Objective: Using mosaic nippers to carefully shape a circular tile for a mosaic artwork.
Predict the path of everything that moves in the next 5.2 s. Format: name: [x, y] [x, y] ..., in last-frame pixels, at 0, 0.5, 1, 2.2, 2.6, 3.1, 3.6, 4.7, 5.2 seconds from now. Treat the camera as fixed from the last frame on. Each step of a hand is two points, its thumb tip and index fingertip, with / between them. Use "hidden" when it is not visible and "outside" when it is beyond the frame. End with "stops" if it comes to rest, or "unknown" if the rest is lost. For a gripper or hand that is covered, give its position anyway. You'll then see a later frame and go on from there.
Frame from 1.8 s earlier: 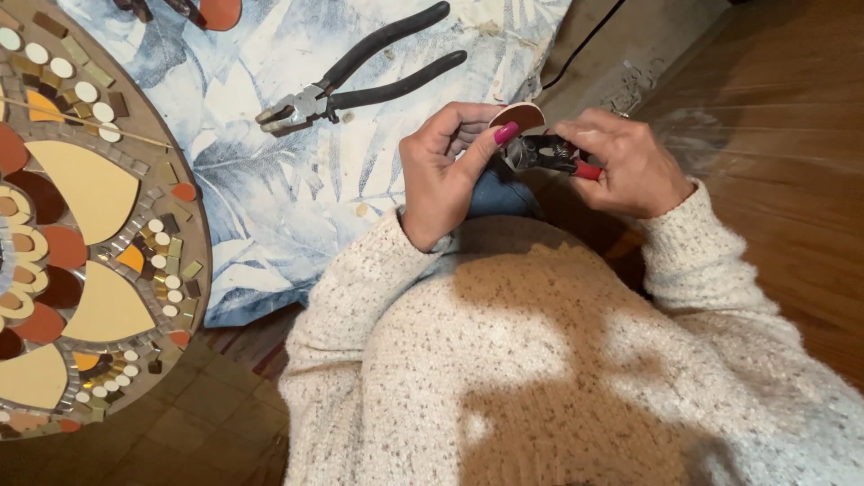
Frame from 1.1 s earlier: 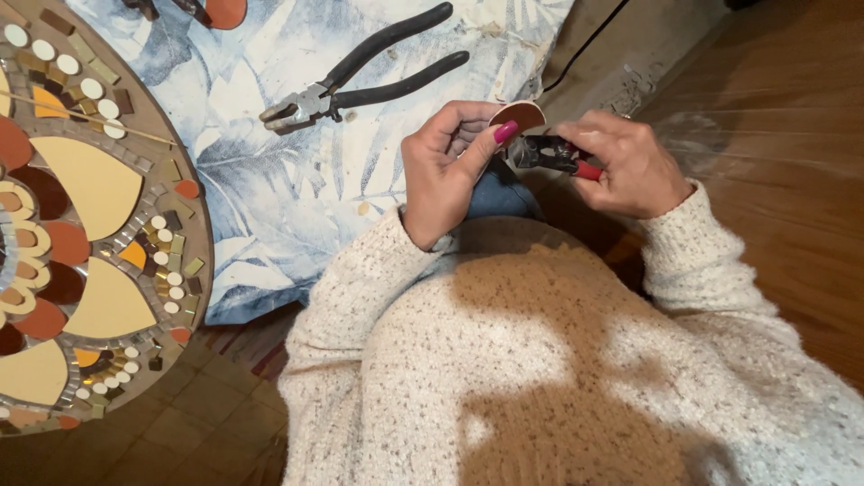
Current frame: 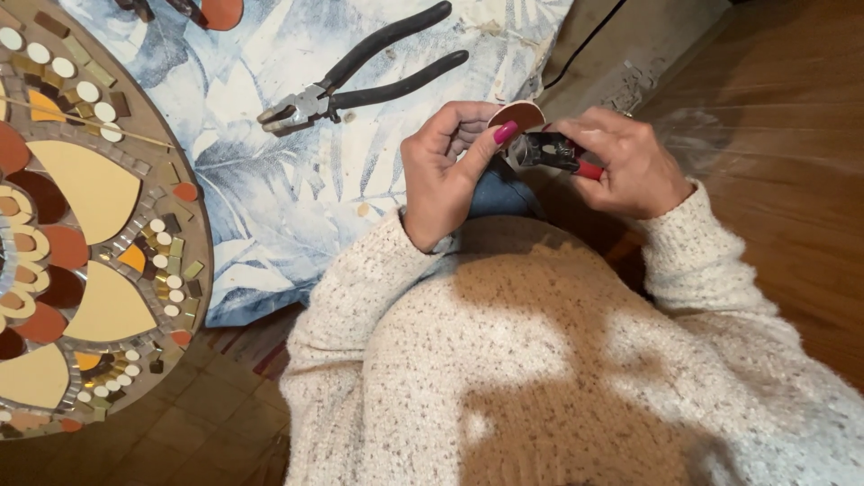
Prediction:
reddish-brown rounded tile: [517, 117] [518, 118] [516, 118] [516, 118] [516, 118] [516, 119] [515, 119] [497, 129] [484, 128]
red-handled mosaic nippers: [558, 153] [557, 153] [556, 154] [555, 152] [556, 152] [556, 153] [556, 154] [590, 180] [549, 201]
left hand: [509, 127]/[501, 112] [509, 129]/[501, 114] [509, 129]/[501, 114] [509, 129]/[501, 114] [508, 129]/[501, 114] [510, 130]/[502, 115] [507, 131]/[499, 116] [498, 126]/[496, 104] [507, 126]/[491, 98]
right hand: [571, 167]/[558, 129] [571, 169]/[559, 131] [569, 167]/[559, 131] [568, 168]/[555, 127] [566, 168]/[558, 128] [566, 165]/[560, 128] [572, 161]/[562, 130] [550, 194]/[559, 179] [516, 242]/[515, 248]

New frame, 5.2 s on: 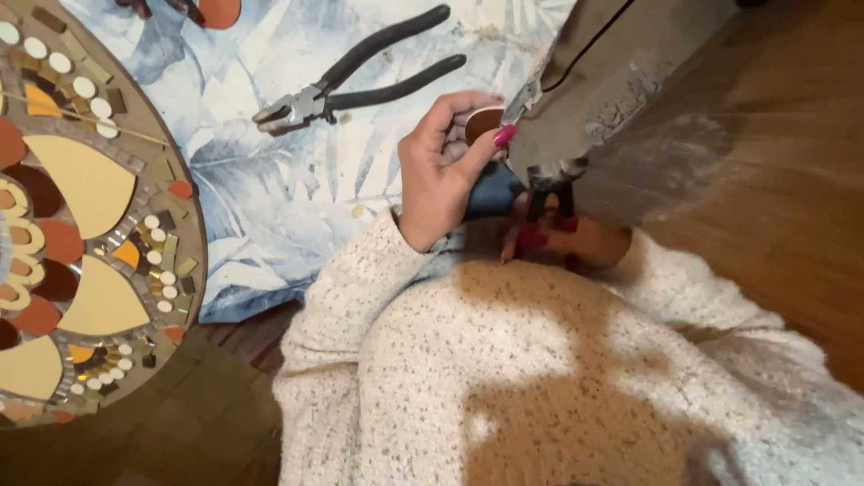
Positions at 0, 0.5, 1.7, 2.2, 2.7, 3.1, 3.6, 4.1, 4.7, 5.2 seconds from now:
reddish-brown rounded tile: [486, 128] [496, 132] [520, 141] [519, 144] [522, 147] stops
red-handled mosaic nippers: [551, 203] [590, 160] [573, 155] stops
left hand: [509, 127]/[494, 98] [497, 128]/[499, 94] [519, 141]/[526, 121] [516, 151]/[526, 121] [520, 150]/[528, 126] stops
right hand: [517, 244]/[516, 249] [559, 176]/[571, 129] [584, 170]/[573, 125] [588, 171]/[572, 121] [589, 173]/[576, 123] [590, 170]/[575, 126] [584, 169]/[574, 129] [586, 167]/[574, 127] [587, 170]/[572, 130] [596, 172]/[573, 126]

